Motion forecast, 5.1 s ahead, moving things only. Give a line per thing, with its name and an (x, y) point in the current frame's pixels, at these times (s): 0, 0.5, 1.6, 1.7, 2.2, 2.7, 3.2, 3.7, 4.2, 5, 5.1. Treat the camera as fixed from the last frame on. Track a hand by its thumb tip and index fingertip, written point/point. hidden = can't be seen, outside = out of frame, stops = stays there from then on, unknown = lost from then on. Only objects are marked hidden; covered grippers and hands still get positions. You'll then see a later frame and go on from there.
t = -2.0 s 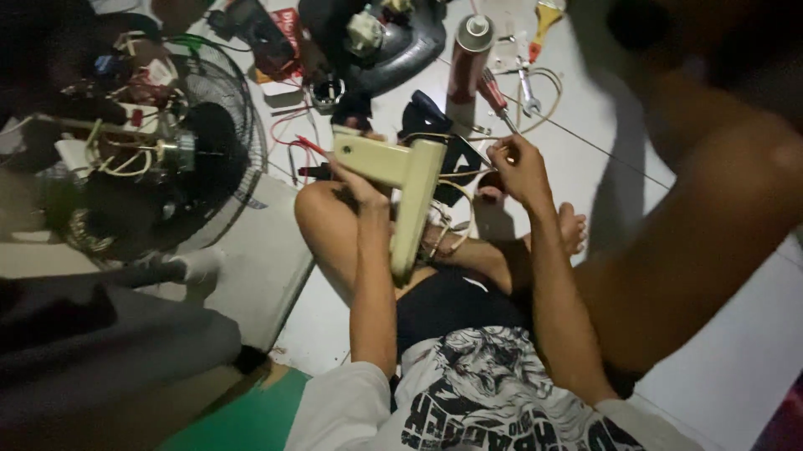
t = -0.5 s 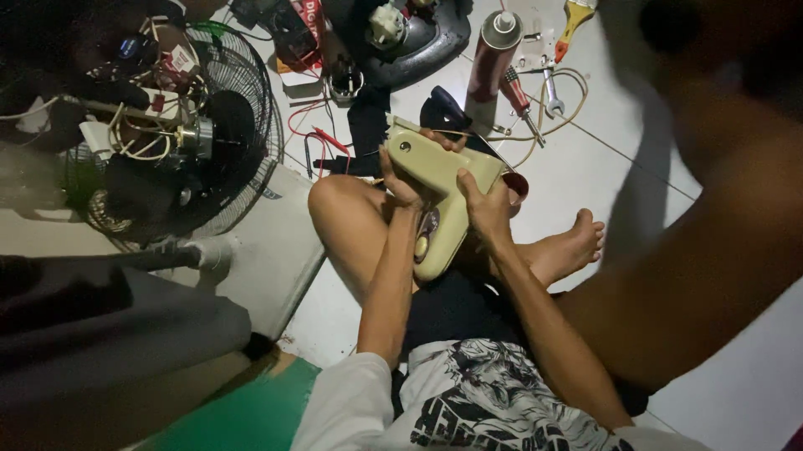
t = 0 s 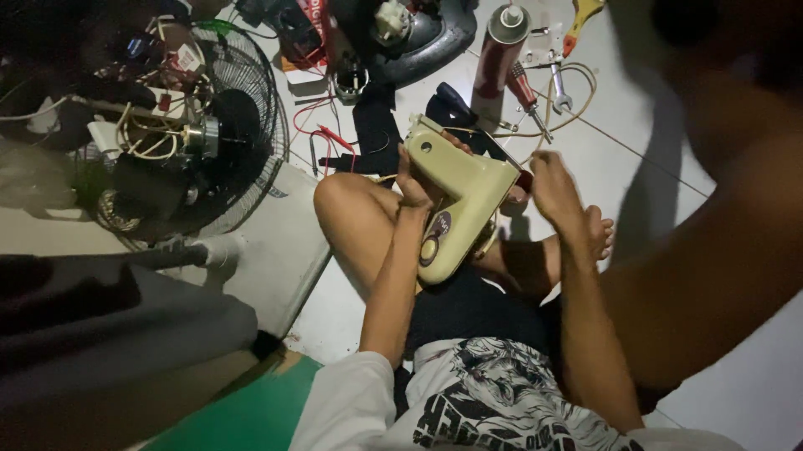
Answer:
cream plastic fan base with purple dial: (462, 194) (457, 209) (457, 205) (454, 204) (457, 183) (443, 187) (439, 213) (433, 224) (434, 221) (415, 154) (417, 156)
left hand: (400, 148)/(449, 132) (411, 149)/(440, 135) (424, 141)/(437, 133) (417, 140)/(436, 131) (438, 133)/(432, 124) (480, 158)/(441, 110) (447, 127)/(464, 112) (457, 126)/(483, 140) (445, 151)/(469, 120) (402, 116)/(369, 94) (404, 117)/(372, 96)
right hand: (529, 157)/(517, 161) (461, 162)/(461, 146) (447, 166)/(447, 151) (440, 170)/(440, 152) (440, 206)/(472, 142) (446, 196)/(438, 180) (443, 218)/(429, 206) (434, 232)/(418, 217) (429, 228)/(446, 235) (493, 155)/(496, 154) (492, 153)/(495, 154)

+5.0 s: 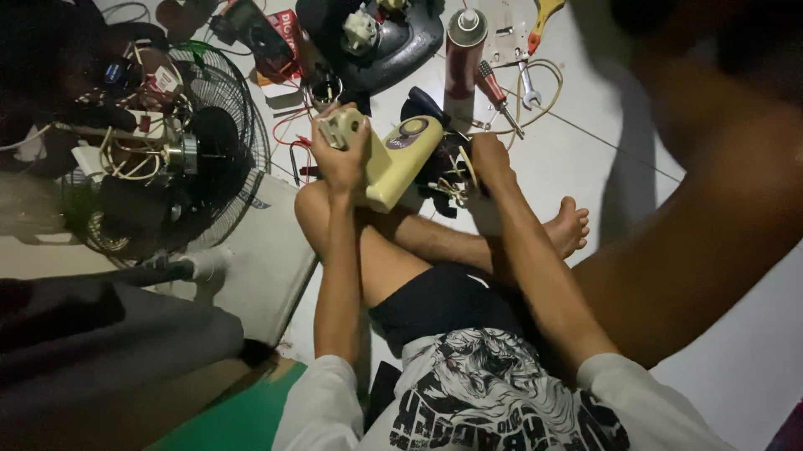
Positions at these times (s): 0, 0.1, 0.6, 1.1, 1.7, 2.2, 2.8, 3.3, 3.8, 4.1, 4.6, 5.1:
cream plastic fan base with purple dial: (386, 158) (390, 160) (397, 159) (406, 156) stops
left hand: (371, 123)/(337, 104) (374, 123)/(342, 106) (386, 149)/(351, 129) (402, 162)/(372, 138) stops
right hand: (470, 154)/(473, 153) (468, 153)/(471, 153) (483, 126)/(485, 117) (399, 152)/(399, 142) (397, 150)/(403, 141) (399, 155)/(400, 149) (397, 157)/(400, 139) (399, 153)/(402, 143) (398, 154)/(399, 144) (399, 153)/(402, 147) (398, 157)/(396, 146) (403, 158)/(399, 147)

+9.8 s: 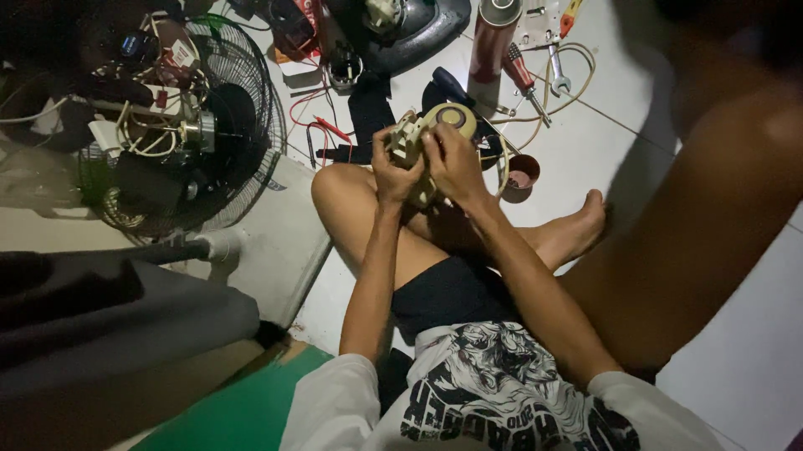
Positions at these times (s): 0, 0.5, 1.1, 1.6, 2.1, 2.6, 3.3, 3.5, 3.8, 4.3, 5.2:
cream plastic fan base with purple dial: (427, 147) (426, 149) (418, 153) (406, 160) (411, 165) (420, 165) (462, 124) (463, 116) (445, 111) (442, 98) (459, 110)
red-handled screwdriver: (523, 80) (523, 80) (523, 80) (523, 80) (549, 66) (543, 91) (678, 154) (678, 154) (678, 154) (678, 154) (548, 88)
left hand: (423, 152)/(397, 128) (428, 153)/(400, 131) (401, 137)/(377, 130) (383, 131)/(354, 112) (384, 132)/(366, 106) (405, 125)/(378, 104) (476, 56)/(425, 43) (466, 45)/(422, 20) (461, 36)/(422, 6) (430, 66)/(390, 45) (452, 84)/(428, 50)
right hand: (427, 141)/(425, 138) (421, 145)/(426, 140) (492, 94)/(497, 88) (537, 98)/(544, 95) (564, 95)/(568, 97) (553, 115)/(565, 107) (483, 46)/(481, 35) (485, 24)/(479, 18) (470, 5)/outside (424, 36)/(426, 21) (461, 44)/(464, 29)

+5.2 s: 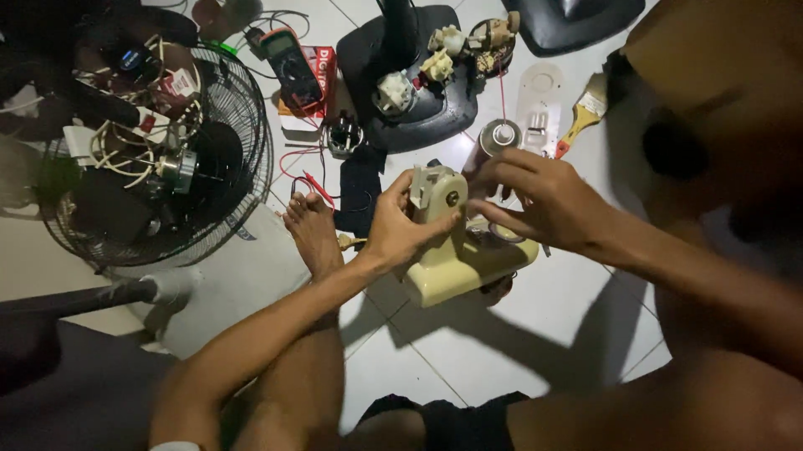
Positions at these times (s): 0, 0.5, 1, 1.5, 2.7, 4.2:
cream plastic fan base with purple dial: (457, 244) (443, 255) (449, 256) (459, 267) (455, 272) (464, 285)
red-handled screwdriver: (549, 229) (528, 190) (539, 200) (675, 67) (483, 207) (541, 192)
left hand: (456, 218)/(439, 176) (444, 211)/(431, 193) (450, 206)/(437, 197) (452, 212)/(447, 206) (452, 233)/(442, 208) (466, 224)/(459, 214)
right hand: (472, 199)/(478, 188) (530, 208)/(547, 200) (538, 219)/(553, 214) (615, 88)/(622, 97) (452, 221)/(457, 208) (456, 189)/(496, 219)

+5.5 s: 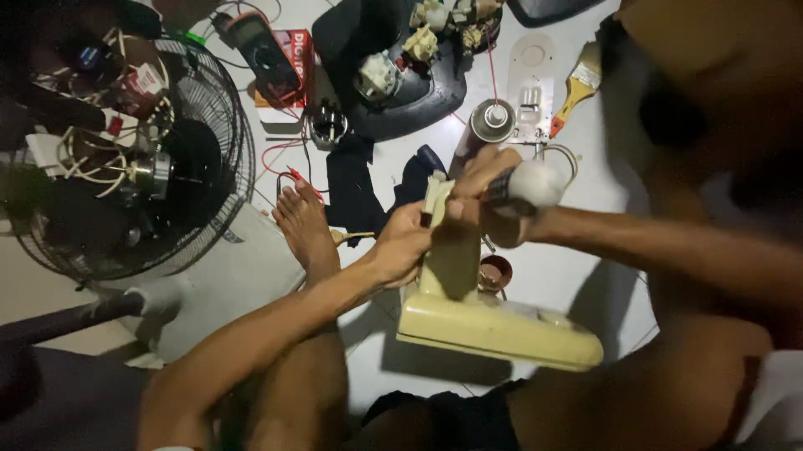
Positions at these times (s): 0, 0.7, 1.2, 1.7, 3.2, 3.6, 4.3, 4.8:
cream plastic fan base with purple dial: (467, 296) (454, 287) (450, 293) (449, 288) (384, 226) (388, 223) (382, 229) (376, 220)
red-handled screwdriver: (517, 188) (476, 198) (468, 208) (476, 212) (571, 157) (518, 153) (518, 170) (518, 170)
dark blue-handled screwdriver: (432, 160) (432, 160) (432, 160) (432, 160) (432, 160) (432, 160) (437, 192) hidden
left hand: (469, 225)/(462, 213) (451, 226)/(445, 210) (454, 242)/(448, 216) (448, 239)/(446, 206) (393, 213)/(417, 189) (397, 200)/(420, 161) (391, 196)/(369, 140) (387, 182)/(356, 166)
right hand: (445, 200)/(488, 217) (491, 210)/(484, 177) (489, 217)/(496, 191) (498, 222)/(516, 190) (554, 141)/(545, 138) (527, 185)/(512, 173) (446, 202)/(449, 203) (416, 236)/(423, 237)

